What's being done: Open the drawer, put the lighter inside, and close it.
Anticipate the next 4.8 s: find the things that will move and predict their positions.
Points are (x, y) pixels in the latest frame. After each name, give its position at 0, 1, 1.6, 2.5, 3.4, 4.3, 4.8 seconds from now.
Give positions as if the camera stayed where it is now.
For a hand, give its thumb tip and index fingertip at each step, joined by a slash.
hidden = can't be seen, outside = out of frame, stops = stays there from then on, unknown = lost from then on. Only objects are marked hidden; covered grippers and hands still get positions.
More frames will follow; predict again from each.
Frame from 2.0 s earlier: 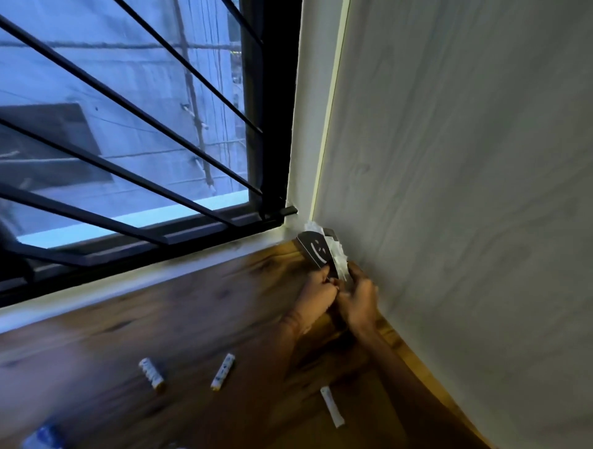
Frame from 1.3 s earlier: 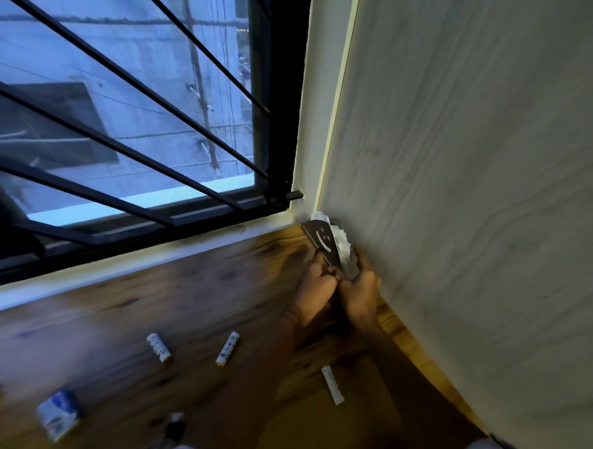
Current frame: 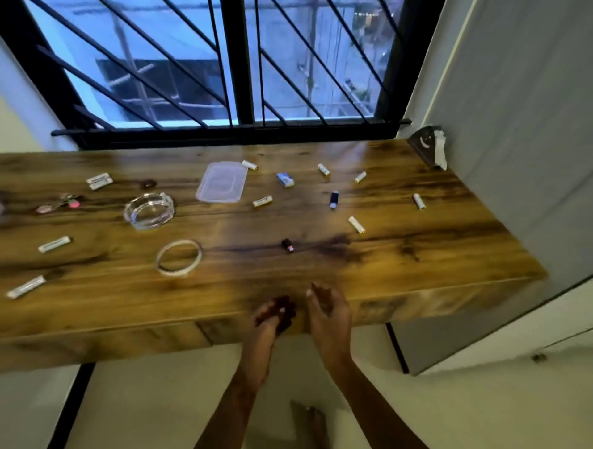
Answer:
wooden drawer: (366, 313) (353, 321) (354, 329) (371, 351) (377, 362) stops
small black and red lighter: (288, 245) (288, 245) (288, 245) (288, 245) (288, 245) (288, 247) (278, 302)
dark lighter with silver tip: (334, 199) (334, 199) (334, 199) (334, 199) (334, 199) (334, 204) (318, 268)
left hand: (284, 313)/(290, 300) (219, 338)/(256, 336) (264, 356)/(257, 336) (267, 442)/(263, 392) (270, 351)/(251, 321) (290, 249)/(290, 243) (283, 311)/(279, 294)
right hand: (308, 292)/(310, 286) (328, 320)/(307, 330) (295, 342)/(309, 319) (301, 430)/(317, 376) (302, 320)/(317, 295) (331, 208)/(333, 213) (315, 288)/(321, 281)

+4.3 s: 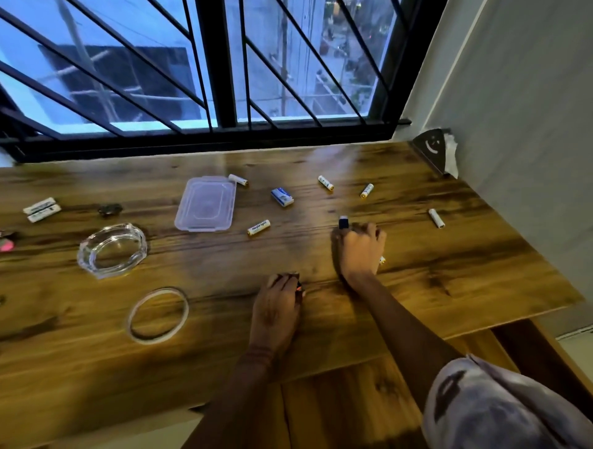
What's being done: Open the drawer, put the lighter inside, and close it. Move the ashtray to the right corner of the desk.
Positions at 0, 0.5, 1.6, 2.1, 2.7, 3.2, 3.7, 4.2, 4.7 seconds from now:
wooden drawer: (380, 403) (380, 403) (380, 403) (424, 434) (421, 429) (400, 383) (398, 356) (391, 363) (391, 363)
small black and red lighter: (297, 287) (297, 370) (285, 427) outside outside hidden hidden hidden hidden
dark lighter with silver tip: (344, 225) (345, 323) (306, 424) outside outside hidden hidden hidden hidden
left hand: (303, 291)/(299, 281) (304, 382)/(296, 357) (287, 427)/(291, 410) outside outside (289, 427)/(253, 373) (274, 401)/(248, 345) (292, 389)/(247, 351) (227, 277)/(189, 247)
right hand: (343, 232)/(343, 236) (343, 349)/(349, 338) (312, 427)/(311, 416) outside outside (343, 420)/(350, 354) (330, 374)/(335, 327) (316, 369)/(339, 325) (258, 263)/(276, 232)

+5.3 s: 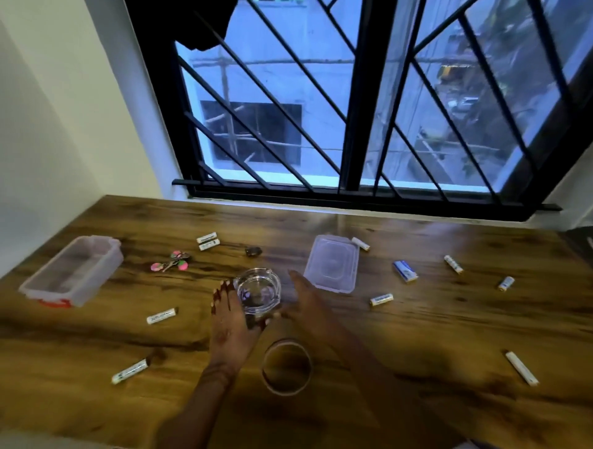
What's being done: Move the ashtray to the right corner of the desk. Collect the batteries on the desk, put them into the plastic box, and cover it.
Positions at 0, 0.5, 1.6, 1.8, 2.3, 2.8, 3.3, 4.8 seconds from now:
glass ashtray: (257, 291) (260, 288) (552, 246) (566, 251) (554, 251) (559, 249) stops
clear plastic box with red clips: (74, 270) (74, 270) hidden hidden hidden hidden hidden (62, 265)
left hand: (270, 318)/(230, 283) (249, 311)/(242, 280) (543, 258)/(532, 237) (559, 261)/(550, 241) (551, 264)/(543, 245) (558, 260)/(545, 234) (509, 253)/(487, 224) (70, 305)/(38, 288)
right hand: (276, 308)/(289, 268) (269, 308)/(269, 284) (564, 268)/(570, 241) (577, 274)/(578, 246) (575, 271)/(577, 242) (570, 263)/(585, 235) (517, 254)/(523, 228) (91, 246)/(103, 235)

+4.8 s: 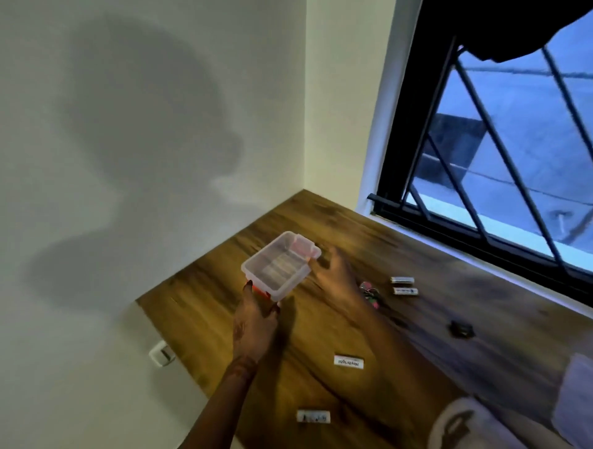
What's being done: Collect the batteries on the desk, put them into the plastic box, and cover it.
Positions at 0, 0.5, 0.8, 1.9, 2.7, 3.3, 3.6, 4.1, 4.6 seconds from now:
clear plastic box with red clips: (281, 265) (285, 260) (332, 288) outside outside outside outside outside outside
left hand: (279, 309)/(260, 279) (281, 299)/(261, 268) (326, 333)/(299, 286) outside outside outside outside outside outside
right hand: (309, 257)/(316, 245) (310, 253)/(320, 239) (358, 290)/(373, 274) outside outside outside outside outside outside

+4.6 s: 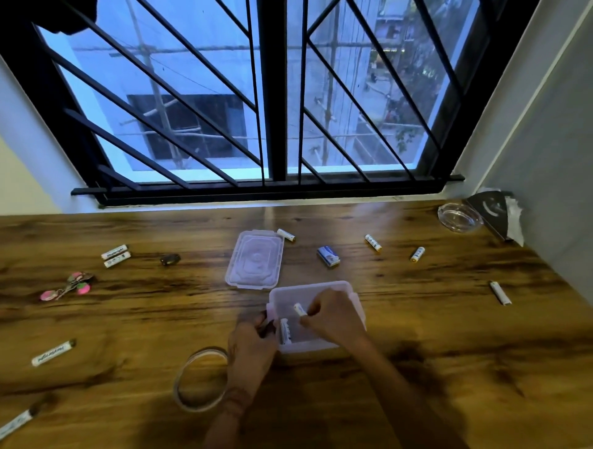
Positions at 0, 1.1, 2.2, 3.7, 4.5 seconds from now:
white battery: (301, 311) (290, 333) hidden hidden hidden
white battery: (286, 235) (286, 235) (307, 302) hidden hidden
white battery: (418, 254) (406, 258) (329, 296) hidden hidden
white battery: (372, 243) (372, 243) (372, 243) (378, 248) (362, 260)
white battery: (500, 293) (500, 293) (500, 293) (485, 287) (386, 272)
left hand: (275, 317)/(271, 307) (297, 250)/(279, 236) (322, 314)/(315, 279) (386, 258)/(369, 230) (369, 272)/(358, 245)
right hand: (298, 315)/(305, 316) (405, 258)/(407, 256) (321, 303)/(319, 296) (487, 291)/(493, 278) (380, 267)/(386, 259)

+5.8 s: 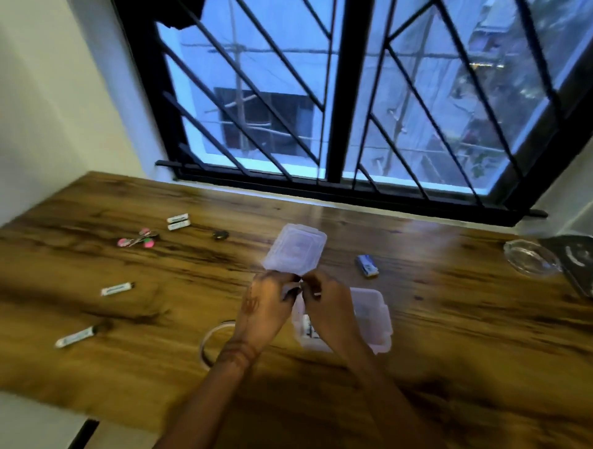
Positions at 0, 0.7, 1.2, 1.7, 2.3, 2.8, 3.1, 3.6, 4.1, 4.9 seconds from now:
white battery: (117, 289) (128, 289) (134, 291) (149, 276) (305, 289) (314, 316) (312, 319) hidden hidden hidden
white battery: (75, 337) (75, 337) (75, 337) (75, 337) (75, 337) (75, 337) (75, 337) (75, 337) (75, 337) (94, 330)
pair of white batteries: (178, 221) (178, 221) (172, 226) (179, 254) (312, 301) (349, 327) (347, 327) (338, 328) stops
left hand: (294, 288)/(304, 282) (128, 294)/(123, 276) (120, 286)/(125, 274) (134, 271)/(138, 267) (300, 291)/(302, 284) (311, 308)/(320, 289) (304, 314)/(319, 293) (296, 306)/(308, 289) (158, 309)/(163, 304) (83, 339)/(94, 327)
right hand: (304, 282)/(298, 280) (174, 230)/(170, 212) (183, 233)/(172, 214) (176, 259)/(178, 258) (304, 291)/(295, 291) (352, 335)/(340, 321) (356, 332)/(342, 319) (337, 303)/(326, 297) (185, 296)/(182, 287) (95, 330)/(94, 320)

